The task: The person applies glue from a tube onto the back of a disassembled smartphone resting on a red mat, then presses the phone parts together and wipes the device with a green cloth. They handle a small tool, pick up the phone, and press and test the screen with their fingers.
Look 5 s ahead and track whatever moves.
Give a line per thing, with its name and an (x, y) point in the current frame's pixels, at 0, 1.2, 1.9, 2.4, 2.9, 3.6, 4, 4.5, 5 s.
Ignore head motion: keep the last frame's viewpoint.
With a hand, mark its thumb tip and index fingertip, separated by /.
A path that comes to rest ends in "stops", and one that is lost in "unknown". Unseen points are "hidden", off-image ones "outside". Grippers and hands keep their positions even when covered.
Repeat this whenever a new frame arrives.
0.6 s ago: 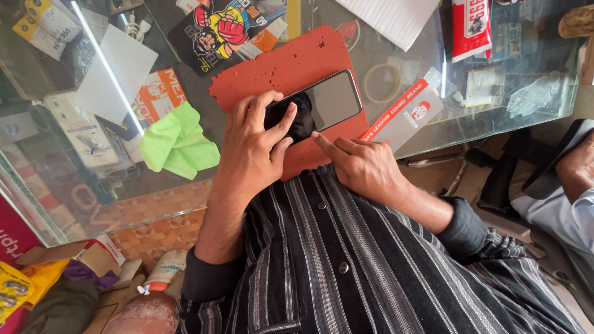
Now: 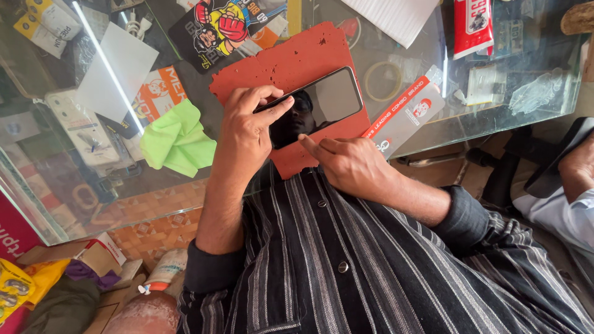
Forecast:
left hand: (267, 119)/(294, 97) (301, 143)/(296, 95) (311, 135)/(305, 93) (307, 137)/(305, 94) (307, 136)/(304, 94) (314, 135)/(306, 91) (315, 134)/(310, 95) stops
right hand: (327, 160)/(303, 135) (344, 150)/(322, 124) (345, 152)/(324, 122) (356, 146)/(341, 117) (359, 142)/(346, 112) (370, 134)/(360, 106) (364, 136)/(353, 106) (352, 136)/(342, 110) (344, 130)/(336, 104)

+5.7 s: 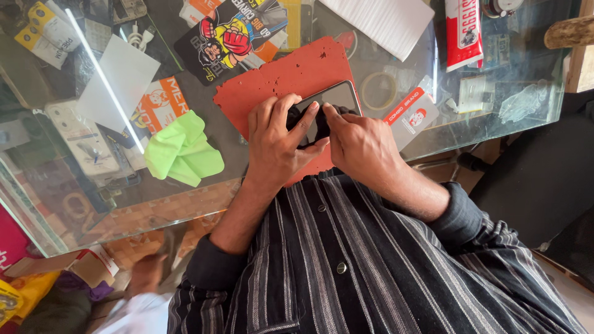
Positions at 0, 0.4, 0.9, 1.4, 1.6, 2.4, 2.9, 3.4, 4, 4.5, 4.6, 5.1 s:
right hand: (334, 129)/(326, 104) (336, 126)/(327, 98) (345, 123)/(337, 97) (349, 118)/(339, 94) (348, 116)/(341, 93) (364, 112)/(359, 106) (347, 134)/(333, 110) (347, 134)/(338, 104) (348, 135)/(340, 101) (344, 141)/(337, 110) (343, 140)/(336, 108) (346, 121)/(340, 91)

